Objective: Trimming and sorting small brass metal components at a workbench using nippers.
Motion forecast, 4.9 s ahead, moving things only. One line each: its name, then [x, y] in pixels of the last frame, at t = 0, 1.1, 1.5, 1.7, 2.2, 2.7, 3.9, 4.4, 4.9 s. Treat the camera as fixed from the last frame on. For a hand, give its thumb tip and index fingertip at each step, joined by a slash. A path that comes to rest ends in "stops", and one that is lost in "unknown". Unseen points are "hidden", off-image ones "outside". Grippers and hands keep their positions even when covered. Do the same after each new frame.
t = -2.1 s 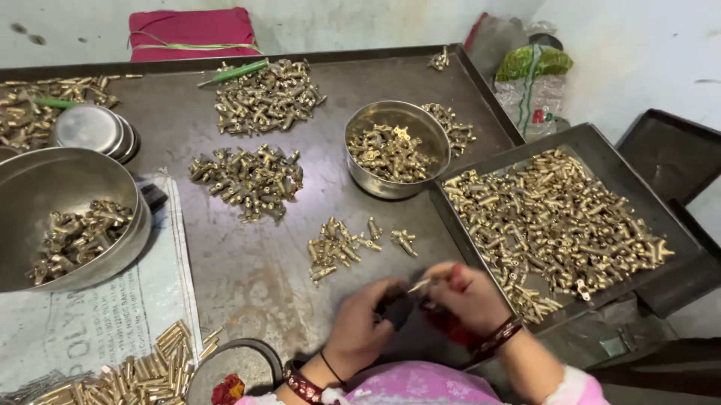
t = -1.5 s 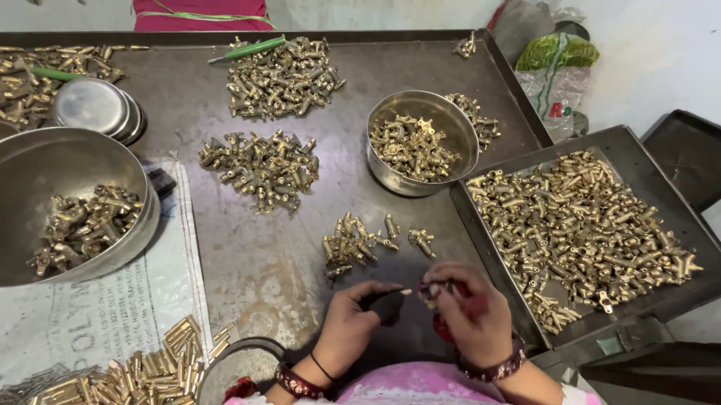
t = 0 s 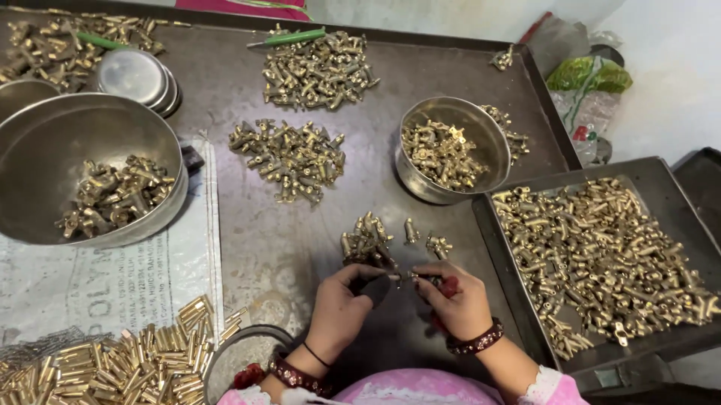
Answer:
red-handled hand tool: [444, 290] [433, 261] [609, 304] [563, 296] [579, 272] [436, 324] [482, 260] [448, 298] [445, 320]
dark grey padded tool with brass tip: [374, 289] [354, 281] [353, 279] [376, 289] [390, 318] [406, 320] [369, 291] [387, 302] [408, 328]
small brass lock cylinder: [408, 276] [349, 252] [333, 245] stops
small brass lock cylinder: hidden hidden [445, 254] [445, 254] [445, 254] [445, 254] [445, 254] [421, 285] [422, 304]
left hand: [380, 288]/[384, 275] [359, 280]/[367, 273] [351, 284]/[364, 273] [381, 287]/[391, 282] [392, 317]/[402, 308] [405, 325]/[411, 314] [370, 294]/[380, 281] [385, 310]/[399, 288] [399, 337]/[417, 299]
right hand: [420, 284]/[419, 270] [419, 252]/[413, 237] [589, 305]/[600, 314] [558, 303]/[569, 304] [560, 278]/[579, 280] [428, 327]/[429, 311] [470, 264]/[467, 254] [433, 303]/[433, 284] [429, 329]/[429, 306]

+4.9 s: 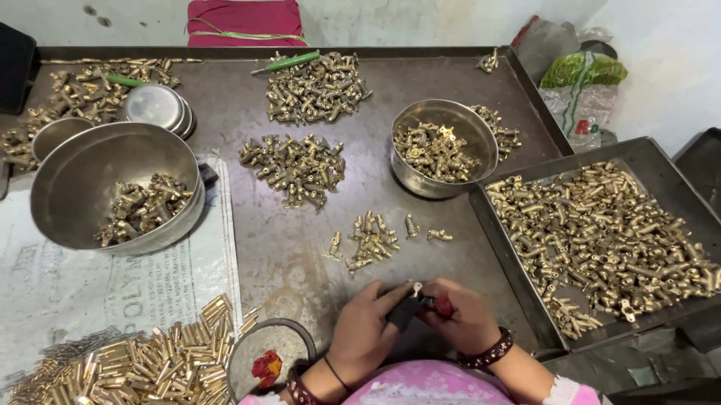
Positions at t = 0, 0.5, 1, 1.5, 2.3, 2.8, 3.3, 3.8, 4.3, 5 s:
red-handled hand tool: [440, 306] [435, 305] [635, 277] [545, 277] [478, 293] [458, 318] [477, 256] [455, 258] [434, 292] [438, 221]
dark grey padded tool with brass tip: [401, 312] [364, 279] [338, 257] [362, 275] [414, 295] [405, 301] [378, 281] [382, 275] [382, 286] [368, 289]
small brass lock cylinder: [439, 235] [439, 235] [439, 235] [439, 235] [439, 235] [439, 235] [439, 235] [422, 253] [402, 289] hidden
left hand: [393, 321]/[409, 284] [347, 255]/[351, 248] [338, 253]/[339, 242] [356, 288]/[373, 265] [422, 301]/[429, 273] [414, 304]/[421, 297] [384, 274]/[391, 277] [389, 275]/[392, 261] [375, 296]/[383, 272] [368, 292]/[375, 277]
right hand: [426, 316]/[424, 294] [423, 316]/[416, 291] [607, 271]/[606, 254] [562, 290]/[563, 290] [459, 287]/[457, 288] [433, 306]/[437, 285] [464, 255]/[462, 245] [436, 261]/[438, 245] [413, 295]/[411, 283] [426, 226]/[430, 216]

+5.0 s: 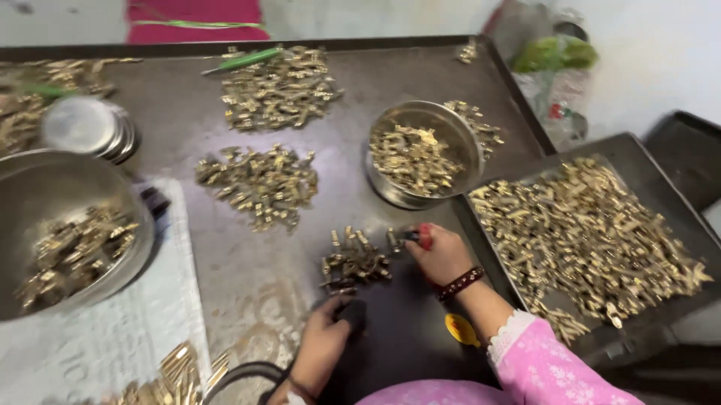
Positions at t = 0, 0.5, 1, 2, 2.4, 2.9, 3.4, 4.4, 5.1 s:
red-handled hand tool: [421, 236] [550, 289] [531, 290] [469, 330] [446, 343] [424, 238] [426, 269] [415, 318] [452, 329]
dark grey padded tool with brass tip: [351, 315] [362, 317] [377, 333] [386, 326] [395, 347] [358, 308] [364, 309] [365, 325] [372, 268]
small brass lock cylinder: [393, 240] [393, 240] [393, 240] [393, 240] [393, 240] [393, 240] [402, 279] [385, 313] hidden
left hand: [352, 319]/[358, 301] [359, 329]/[374, 308] [372, 345]/[390, 326] [389, 329]/[398, 310] [401, 356]/[411, 348] [361, 313]/[369, 290] [365, 317]/[374, 293] [361, 332]/[368, 315] [374, 276]/[379, 264]
right hand: [409, 243]/[413, 231] [562, 305]/[567, 303] [547, 299]/[547, 296] [447, 329]/[446, 322] [424, 351]/[429, 341] [413, 246]/[420, 236] [412, 276]/[413, 268] [402, 317]/[400, 297] [430, 339]/[432, 314]

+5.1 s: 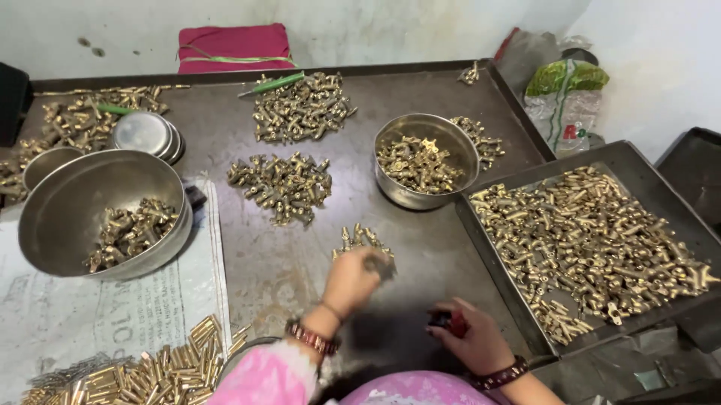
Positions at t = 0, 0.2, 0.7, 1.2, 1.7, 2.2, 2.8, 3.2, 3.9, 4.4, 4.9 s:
red-handled hand tool: [453, 322] [477, 341] [517, 374] [581, 319] [540, 250] [568, 232] [540, 301] [550, 318] [562, 315] [509, 334] [486, 283]
dark grey padded tool with brass tip: [379, 264] [361, 241] [308, 318] [295, 325] [293, 313] [477, 304] [515, 288] [520, 283] [532, 270] [610, 240] [525, 209]
left hand: [380, 271]/[385, 261] [357, 245]/[362, 233] [310, 325]/[307, 297] [294, 335]/[295, 307] [291, 326]/[294, 296] [483, 307]/[489, 281] [506, 294]/[516, 270] [526, 249]/[538, 233] [543, 268]/[545, 251] [626, 235]/[655, 259] [533, 207]/[547, 195]
right hand: [432, 331]/[434, 308] [458, 351]/[458, 337] [504, 389]/[495, 379] [567, 310]/[559, 304] [532, 259]/[536, 254] [558, 247]/[563, 254] [522, 292]/[513, 291] [546, 340]/[516, 303] [552, 327]/[536, 308] [494, 304]/[487, 300] [480, 294]/[484, 296]

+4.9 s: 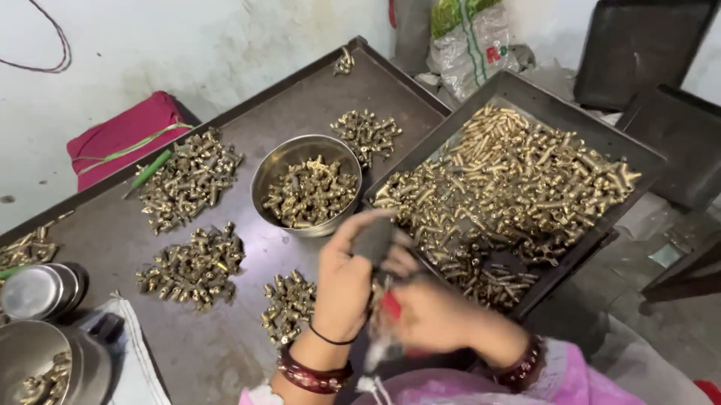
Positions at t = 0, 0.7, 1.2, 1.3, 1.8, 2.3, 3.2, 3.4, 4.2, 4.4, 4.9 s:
red-handled hand tool: [390, 313] [479, 313] [460, 227] [464, 219] [460, 290] [426, 299] [463, 324] [498, 304] [459, 227] [465, 236] [458, 290]
dark grey padded tool with brass tip: [373, 241] [439, 260] [417, 245] [406, 239] [407, 249] [416, 237] [433, 271] [447, 266] [404, 263] [422, 266] [401, 260]
left hand: [379, 236]/[393, 212] [450, 254]/[460, 236] [417, 251]/[426, 233] [405, 244]/[416, 227] [412, 242]/[421, 225] [418, 236]/[439, 238] [442, 261]/[457, 250] [455, 264]/[465, 244] [400, 274]/[412, 247] [419, 279]/[427, 231] [410, 257]/[416, 235]
right hand: [383, 331]/[394, 325] [467, 327]/[454, 318] [469, 238]/[472, 228] [470, 238]/[475, 231] [444, 306]/[448, 296] [425, 317]/[442, 307] [447, 326]/[446, 322] [481, 329]/[476, 326] [467, 245]/[466, 234] [444, 254]/[436, 241] [440, 306]/[444, 300]

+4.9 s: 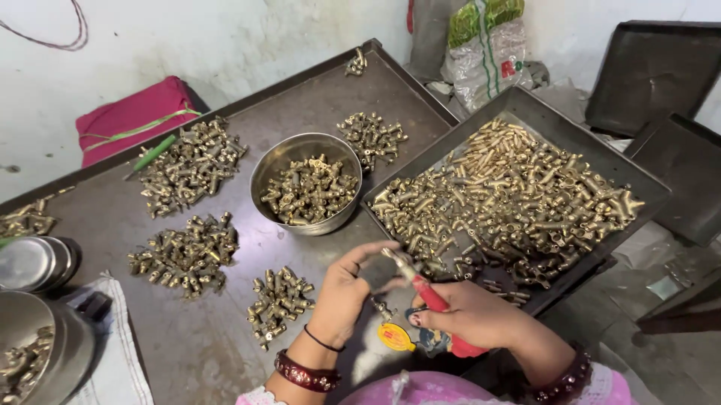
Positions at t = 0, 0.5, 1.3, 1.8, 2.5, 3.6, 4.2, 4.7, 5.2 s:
red-handled hand tool: [436, 304] [441, 404] [476, 342] [455, 262] [468, 286] [395, 333] [398, 357] [437, 311] [470, 265]
dark grey padded tool with brass tip: [379, 270] [415, 314] [427, 297] [409, 288] [409, 282] [384, 257] [378, 277] [415, 278] [423, 291]
left hand: [388, 267]/[396, 246] [434, 301]/[480, 314] [439, 291]/[455, 283] [399, 296]/[426, 273] [414, 289]/[424, 257] [387, 251]/[409, 243] [394, 265]/[425, 261] [422, 273]/[427, 261] [417, 297]/[434, 277]
right hand: [416, 319]/[421, 313] outside/[414, 404] [464, 358]/[456, 355] [457, 280]/[470, 274] [445, 287]/[438, 281] [379, 334]/[401, 325] [387, 402]/[372, 393] [411, 346]/[410, 341] [462, 275]/[480, 273]

